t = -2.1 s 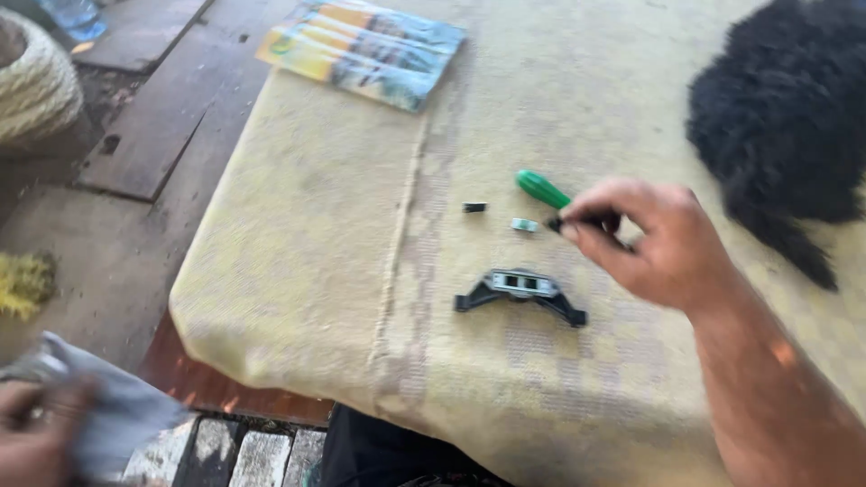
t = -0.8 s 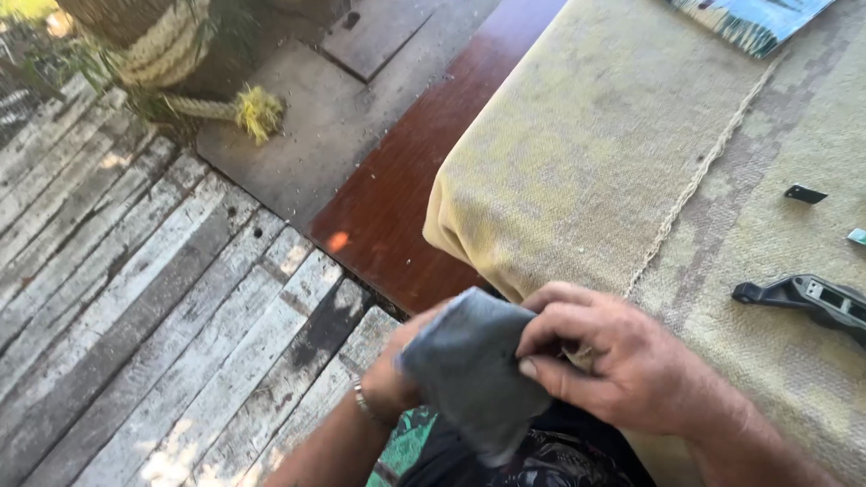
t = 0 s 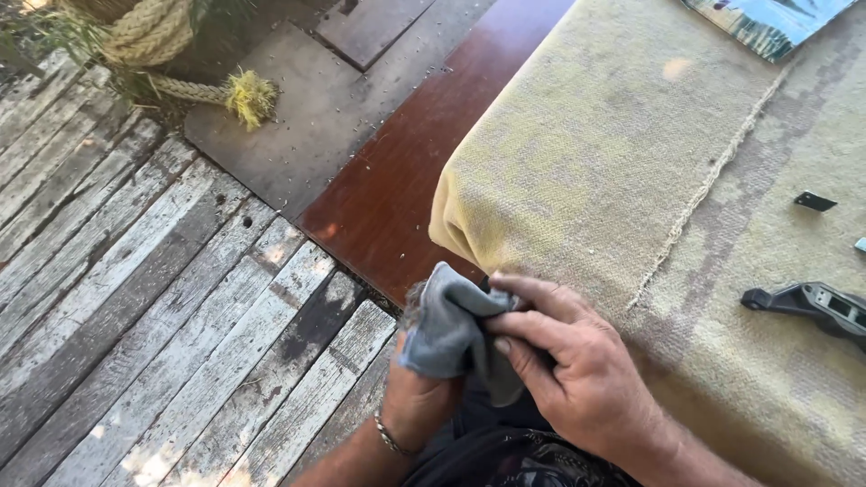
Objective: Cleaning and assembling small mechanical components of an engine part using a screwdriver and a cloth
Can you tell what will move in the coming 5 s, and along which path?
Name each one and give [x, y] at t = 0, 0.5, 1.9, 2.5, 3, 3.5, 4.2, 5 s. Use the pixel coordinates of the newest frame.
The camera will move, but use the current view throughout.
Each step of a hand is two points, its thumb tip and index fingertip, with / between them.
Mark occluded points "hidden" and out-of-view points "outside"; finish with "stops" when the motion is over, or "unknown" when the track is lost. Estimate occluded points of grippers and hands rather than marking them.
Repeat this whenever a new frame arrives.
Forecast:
grey cloth rag: [453, 331] [464, 332] [500, 351] [502, 349] [509, 372] [579, 357] [559, 252] [569, 260]
thin black reed plate: hidden [504, 323] hidden hidden [555, 323] [704, 305] outside hidden
silver metal reed stopper: [861, 245] [861, 245] [861, 245] [861, 245] [861, 245] [861, 245] [861, 245] outside
left hand: [456, 325]/[482, 360] [476, 293]/[491, 329] [510, 326]/[518, 326] [512, 316]/[511, 347] [512, 342]/[505, 347] [589, 349]/[601, 315] [561, 246]/[566, 213] [545, 271]/[566, 241]
right hand: [502, 341]/[487, 326] [515, 354]/[508, 342] [538, 343]/[532, 324] [541, 336]/[532, 314] [573, 328]/[574, 325] [604, 345]/[606, 343] outside outside

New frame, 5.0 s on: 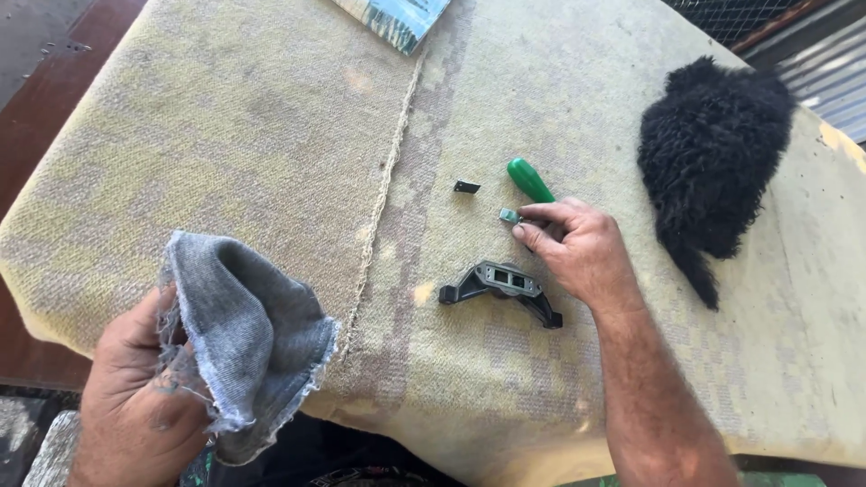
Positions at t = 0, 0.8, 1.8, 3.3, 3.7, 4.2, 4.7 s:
grey cloth rag: [246, 338] [277, 332] [390, 332] [261, 323] [266, 330] [265, 334] [277, 335]
silver metal reed stopper: [510, 215] [523, 225] hidden [556, 227] [534, 215] hidden hidden
left hand: [214, 370]/[237, 313] [280, 306]/[295, 305] [394, 325]/[400, 322] [239, 283]/[263, 251] [249, 287]/[274, 292] [237, 293]/[269, 283] [248, 314]/[271, 264]
right hand: [515, 231]/[518, 216] [521, 240]/[532, 220] [420, 340]/[421, 323] [555, 242]/[560, 226] [536, 221]/[539, 210] [494, 191]/[477, 175] [482, 211]/[455, 192]

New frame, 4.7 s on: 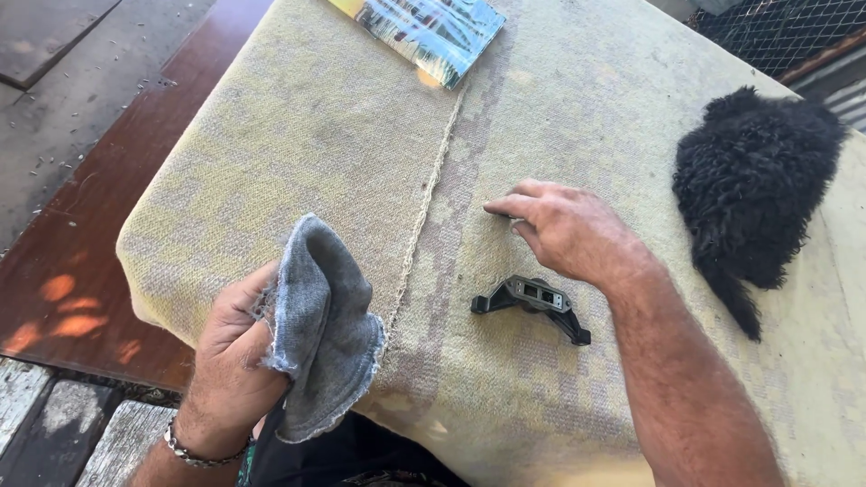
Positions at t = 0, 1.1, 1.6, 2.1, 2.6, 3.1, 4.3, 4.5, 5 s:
grey cloth rag: [322, 329] [325, 301] [315, 298] [323, 297] [386, 177] stops
tiny screw: [549, 241] [549, 241] [549, 241] [549, 241] [549, 241] [549, 241] [550, 238] [584, 224] [614, 243]
left hand: [302, 304]/[323, 263] [323, 246]/[343, 243] [301, 232]/[317, 236] [318, 223]/[322, 244] [456, 185]/[429, 161] [440, 183]/[420, 170] [442, 186]/[424, 170] [448, 177]/[432, 153] [553, 228]/[555, 218]
right hand: [511, 227]/[486, 210] [496, 244]/[488, 224] [463, 278]/[470, 274] [591, 240]/[588, 235] [562, 240]/[562, 235] [557, 241]/[559, 236] [557, 243]/[559, 236] [589, 227]/[592, 223] [625, 252]/[625, 245]

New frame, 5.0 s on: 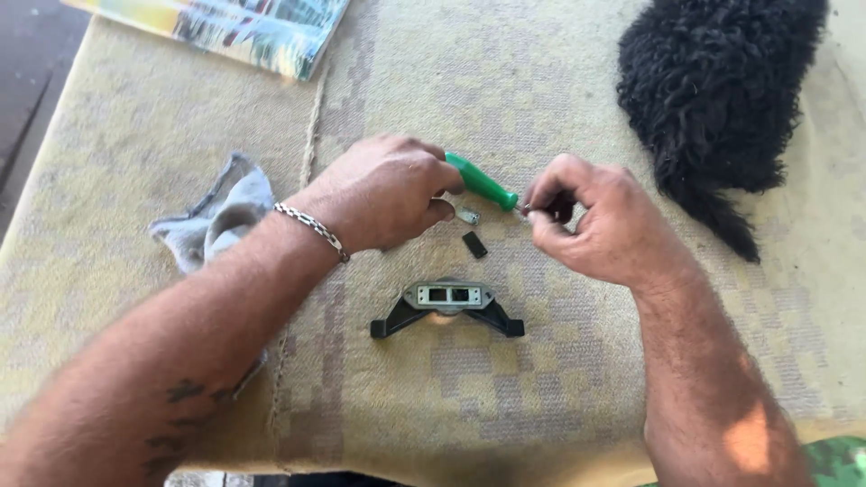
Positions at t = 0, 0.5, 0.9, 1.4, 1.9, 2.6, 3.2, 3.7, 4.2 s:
silver metal reed stopper: [467, 216] [475, 220] [471, 223] [471, 228] [468, 229] [468, 210] [468, 189] [472, 191] [480, 201]
tiny screw: [522, 210] [503, 218] [488, 224] [481, 229] hidden hidden hidden hidden hidden
left hand: [450, 212]/[456, 196] [467, 221]/[456, 215] [459, 224]/[448, 215] [464, 229]/[444, 219] [461, 226]/[447, 223] [466, 226]/[454, 227] [466, 190]/[433, 200] [468, 190]/[438, 197] [469, 201]/[464, 200]
right hand: [536, 217]/[532, 210] [499, 229]/[504, 226] [490, 231]/[490, 223] [482, 228]/[484, 223] [478, 227]/[476, 228] [487, 234]/[489, 224] [467, 220]/[471, 224] [494, 203]/[489, 196] [497, 197]/[495, 192]

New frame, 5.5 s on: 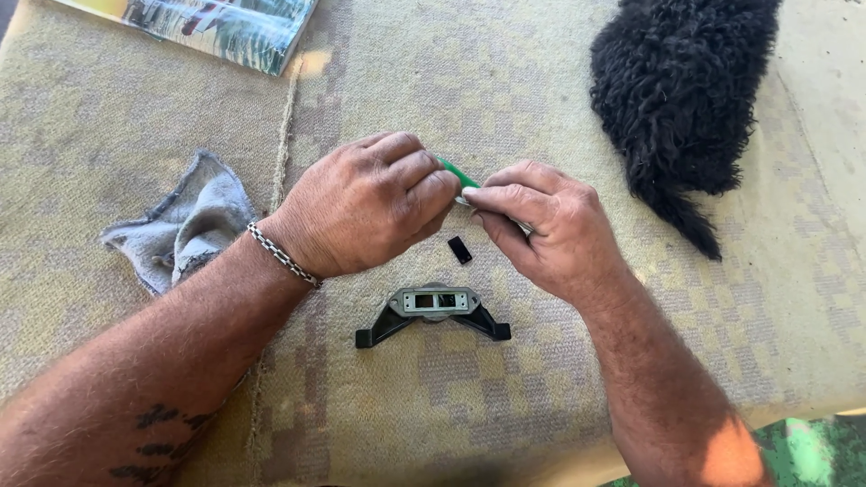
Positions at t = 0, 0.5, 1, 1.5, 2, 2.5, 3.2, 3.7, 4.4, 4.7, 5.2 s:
silver metal reed stopper: [461, 200] [451, 206] [437, 213] stops
silver metal reed stopper: hidden hidden [371, 245] [374, 236] [410, 209] [432, 177] [441, 170] [437, 172] [433, 165] [431, 171] [372, 171]
green-handled screwdriver: [461, 179] [487, 200] [491, 157] [476, 145] stops
left hand: [458, 191]/[432, 193] [450, 207]/[429, 203] [433, 194]/[404, 195] [371, 261]/[347, 236] [396, 222]/[403, 205] [424, 195]/[422, 174] [438, 187]/[434, 167] [430, 186]/[426, 169] [425, 187]/[423, 171] [419, 188]/[418, 169] [352, 155]/[347, 147]
right hand: [473, 213]/[466, 191] [492, 220]/[496, 185] [502, 179]/[506, 153] [458, 217]/[460, 194] [415, 230]/[417, 195] [422, 186]/[428, 156] [427, 177]/[437, 147] [426, 185]/[435, 157] [426, 187]/[435, 158] [427, 193]/[434, 168] [436, 208]/[433, 178]

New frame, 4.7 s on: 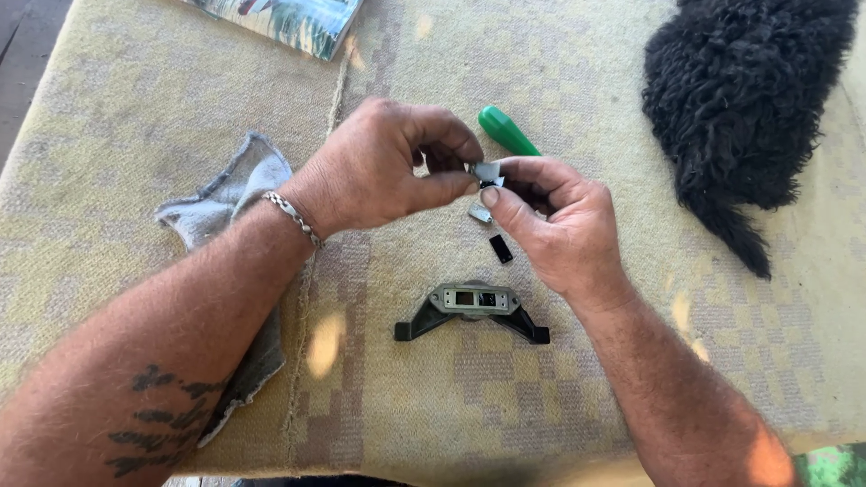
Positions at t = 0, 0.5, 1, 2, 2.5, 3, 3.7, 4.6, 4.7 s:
grey cloth rag: [230, 210] [230, 210] [246, 280] [428, 377] [430, 320] [487, 318] [476, 354] [469, 375] [461, 366]
thin black reed plate: [491, 184] [481, 194] [512, 220] [452, 286] [423, 242] [462, 249] [519, 299] hidden hidden
silver metal reed stopper: [486, 172] [423, 167] [438, 173] stops
left hand: [472, 188]/[472, 169] [404, 149]/[397, 141] [288, 270]/[245, 240] [413, 316]/[424, 266] [411, 284]/[409, 281] [449, 294]/[450, 273] [458, 339]/[454, 349] [459, 352]/[461, 332] [458, 345]/[446, 333]
right hand: [478, 194]/[487, 168] [485, 209]/[483, 178] [514, 238]/[515, 206] [441, 313]/[432, 267] [475, 271]/[465, 273] [497, 256]/[489, 233] [496, 321]/[481, 290] [503, 327]/[491, 306] [486, 334]/[481, 306]

